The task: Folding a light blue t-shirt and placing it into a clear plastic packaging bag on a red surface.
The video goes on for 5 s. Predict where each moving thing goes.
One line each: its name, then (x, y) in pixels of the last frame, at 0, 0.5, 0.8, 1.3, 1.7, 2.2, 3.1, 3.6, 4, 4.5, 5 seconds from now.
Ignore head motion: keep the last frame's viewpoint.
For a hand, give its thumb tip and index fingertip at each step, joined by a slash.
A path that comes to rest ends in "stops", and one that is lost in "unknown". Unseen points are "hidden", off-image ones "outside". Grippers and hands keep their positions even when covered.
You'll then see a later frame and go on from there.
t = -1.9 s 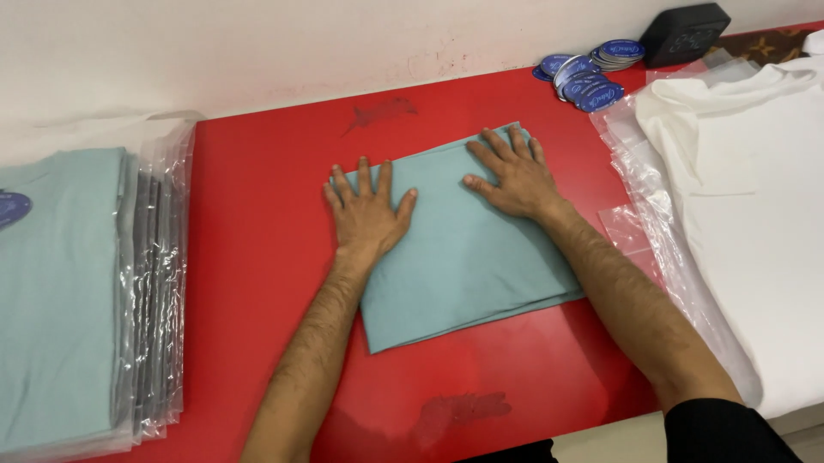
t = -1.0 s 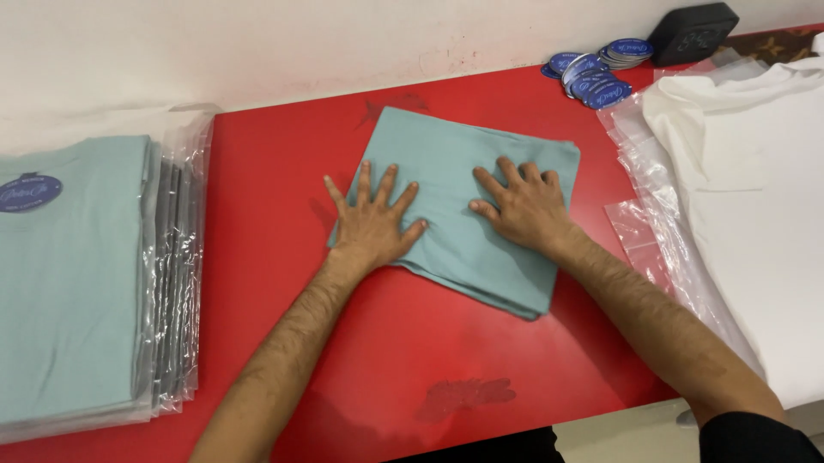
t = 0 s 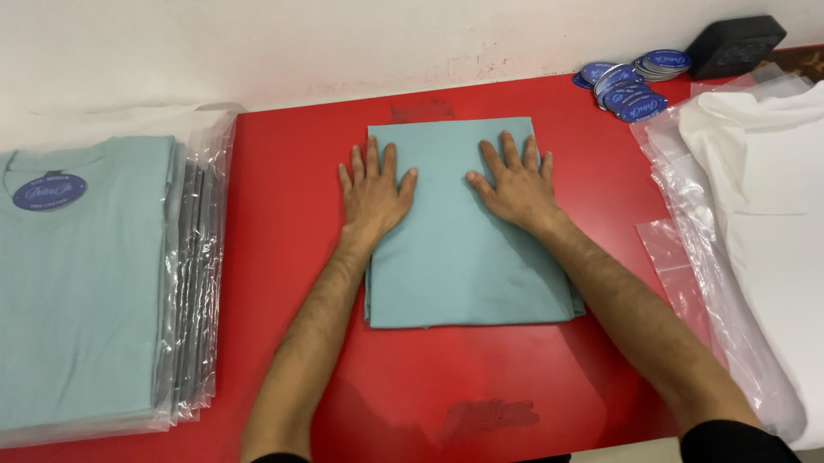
light blue t-shirt: (463, 221) (460, 235) (466, 236) (467, 239) (468, 240) (466, 242) (469, 242) (466, 244) (465, 242) (508, 299) (464, 271)
left hand: (414, 174)/(391, 151) (410, 334)/(387, 289) (378, 327)/(370, 309) (389, 332)/(376, 340) (393, 342)/(384, 336) (394, 338)/(389, 321) (368, 351)/(393, 328) (368, 343)/(400, 326) (378, 336)/(396, 328) (337, 302)/(348, 274) (334, 165)/(334, 158)
right hand: (469, 177)/(483, 149) (519, 288)/(536, 243) (574, 297)/(584, 270) (564, 312)/(583, 315) (565, 320)/(579, 325) (579, 309)/(576, 293) (586, 337)/(571, 304) (580, 335)/(565, 313) (582, 315)/(569, 302) (686, 250)/(690, 231) (549, 128)/(553, 108)

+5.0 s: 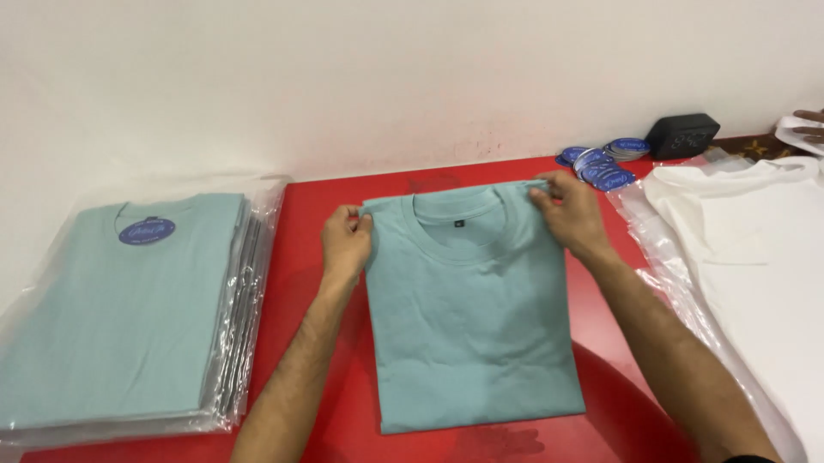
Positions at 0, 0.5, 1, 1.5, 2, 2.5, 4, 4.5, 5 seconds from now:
light blue t-shirt: (470, 309) (462, 303) (462, 300) (460, 297) (462, 296) (460, 292) (456, 289) (455, 282) (451, 276)
left hand: (364, 218)/(364, 213) (375, 225)/(370, 222) (373, 216)/(371, 214) (372, 215)/(373, 214) (397, 221)/(388, 208) (447, 238)/(430, 217) (435, 246)/(410, 223) (440, 258)/(412, 228) (459, 333)/(433, 292)
right hand: (534, 191)/(536, 177) (494, 203)/(505, 197) (502, 202)/(501, 198) (511, 196)/(510, 194) (499, 206)/(502, 193) (448, 231)/(463, 209) (458, 214)/(474, 205) (458, 234)/(474, 205) (474, 310)/(476, 271)

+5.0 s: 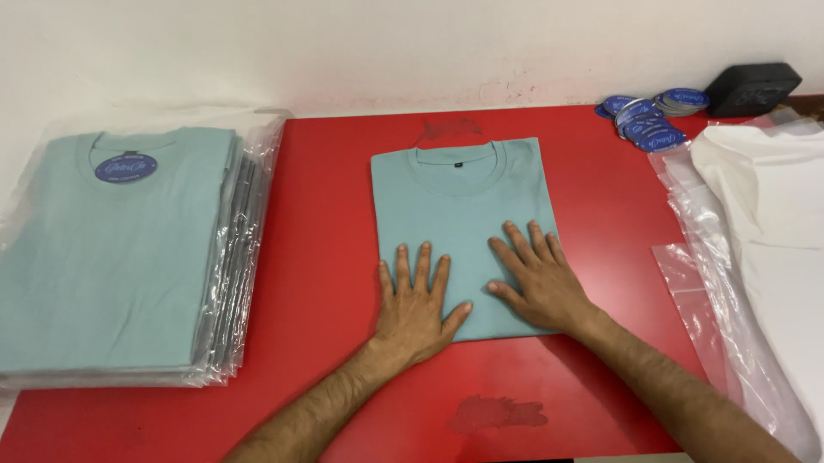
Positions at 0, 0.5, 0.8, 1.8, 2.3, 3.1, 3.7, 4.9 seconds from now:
light blue t-shirt: (466, 240) (459, 251) (471, 264) (456, 242) (471, 262) (481, 269) stops
clear plastic packaging bag: (704, 315) (704, 315) (704, 315) (704, 315) (704, 315) (704, 315) (718, 355) (528, 298)
left hand: (470, 304)/(445, 257) (444, 228)/(423, 193) (504, 204)/(495, 174) (455, 184)/(435, 160) (475, 236)/(452, 201) (642, 275)/(628, 249) (671, 275)/(653, 275) (419, 118)/(421, 135)
right hand: (487, 279)/(493, 236) (484, 286)/(498, 252) (462, 302)/(445, 291) (459, 192)/(465, 167) (514, 209)/(523, 181) (696, 269)/(729, 249) (716, 264)/(729, 245) (597, 213)/(594, 210)

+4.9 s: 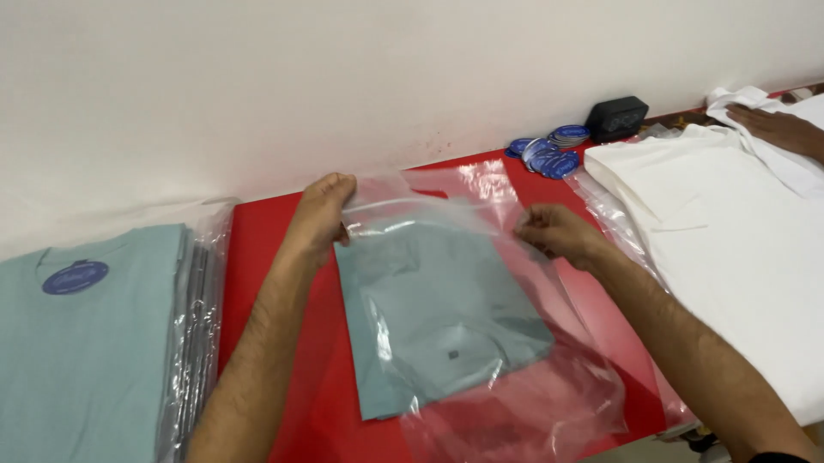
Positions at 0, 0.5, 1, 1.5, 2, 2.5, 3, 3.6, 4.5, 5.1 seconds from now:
light blue t-shirt: (438, 315) (438, 315) (438, 315) (438, 315) (438, 315) (435, 300) (511, 306) (529, 290) stops
clear plastic packaging bag: (476, 315) (400, 117) (460, 300) (457, 271) (414, 208) (397, 226) (347, 235) stops
left hand: (350, 180)/(355, 194) (259, 124)/(279, 119) (376, 310)/(372, 288) (353, 197)/(350, 191) (389, 221)/(371, 204) (350, 214)/(328, 203) (299, 231)/(278, 225) (433, 336)/(455, 305) (451, 233)/(451, 231) (404, 270)/(399, 255)
right hand: (520, 231)/(517, 229) (531, 79)/(542, 85) (538, 249)/(530, 238) (483, 184)/(483, 182) (442, 129)/(446, 132) (413, 335)/(401, 302) (495, 358)/(494, 320) (536, 350)/(523, 339) (612, 284)/(603, 284) (542, 269)/(542, 250)

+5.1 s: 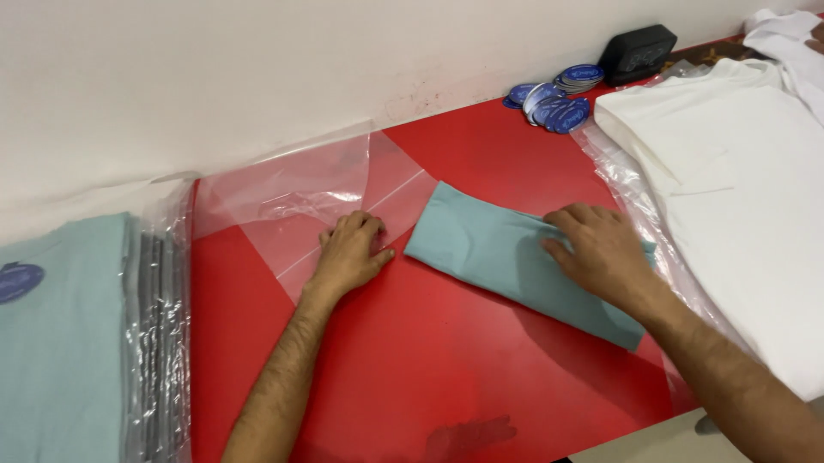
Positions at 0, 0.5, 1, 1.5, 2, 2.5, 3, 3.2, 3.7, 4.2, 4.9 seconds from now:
light blue t-shirt: (528, 264) (539, 260) (539, 260) (539, 260) (521, 263) (529, 300) (508, 294) (494, 314) (455, 299) (433, 247) (438, 258)
clear plastic packaging bag: (322, 206) (314, 207) (314, 205) (310, 201) (316, 199) (327, 208) (340, 224) (350, 231) (397, 255) (405, 218) (415, 239)
left hand: (390, 249)/(384, 231) (348, 223)/(344, 227) (354, 220)/(351, 223) (300, 233)/(284, 205) (306, 224)/(302, 204) (343, 234)/(350, 207) (382, 247)/(388, 216) (394, 252)/(401, 218) (444, 289)/(464, 270) (395, 303)/(367, 258) (408, 320)/(415, 276)
right hand: (545, 246)/(544, 223) (389, 260)/(392, 249) (380, 238)/(367, 221) (386, 242)/(389, 243) (501, 240)/(515, 195) (526, 281)/(515, 267) (504, 264)/(489, 252) (480, 288)/(465, 281) (457, 263)/(453, 246) (428, 216)/(436, 188) (414, 239)/(424, 211)

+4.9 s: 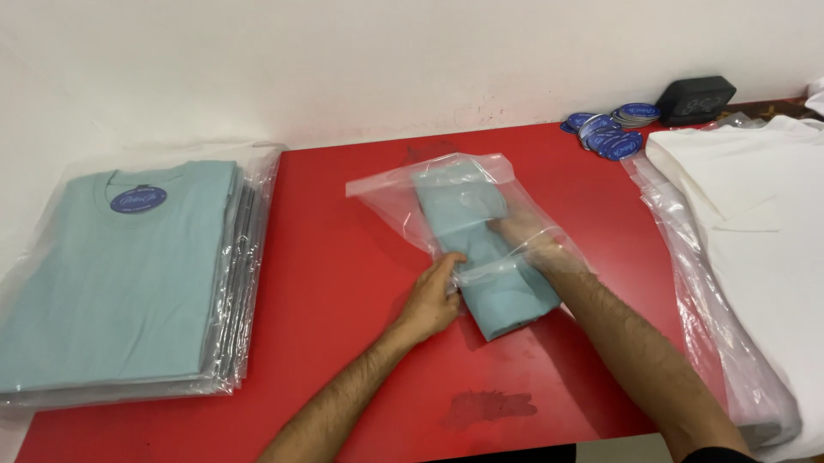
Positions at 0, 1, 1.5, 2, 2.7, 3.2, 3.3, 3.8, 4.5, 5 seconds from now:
light blue t-shirt: (487, 247) (464, 214) (462, 213) (453, 229) (430, 239) (423, 249) (428, 249) (420, 252) (410, 242) (409, 236)
clear plastic packaging bag: (470, 225) (462, 242) (456, 243) (460, 244) (437, 256) (432, 264) (430, 263) (421, 263) stops
left hand: (451, 297)/(464, 259) (439, 353)/(470, 308) (436, 348)/(462, 301) (452, 323)/(447, 295) (432, 367)/(407, 317) (414, 378)/(399, 326) (412, 380)/(396, 327) (394, 375)/(387, 332) (402, 380)/(402, 342) (408, 380)/(409, 342)
right hand: (467, 228)/(479, 207) (477, 192)/(449, 169) (473, 195)/(469, 192) (439, 194)/(448, 201) (372, 226)/(372, 225) (387, 254)/(379, 244) (382, 266)/(372, 254) (340, 297)/(344, 255) (310, 236)/(324, 210) (312, 222)/(307, 196)

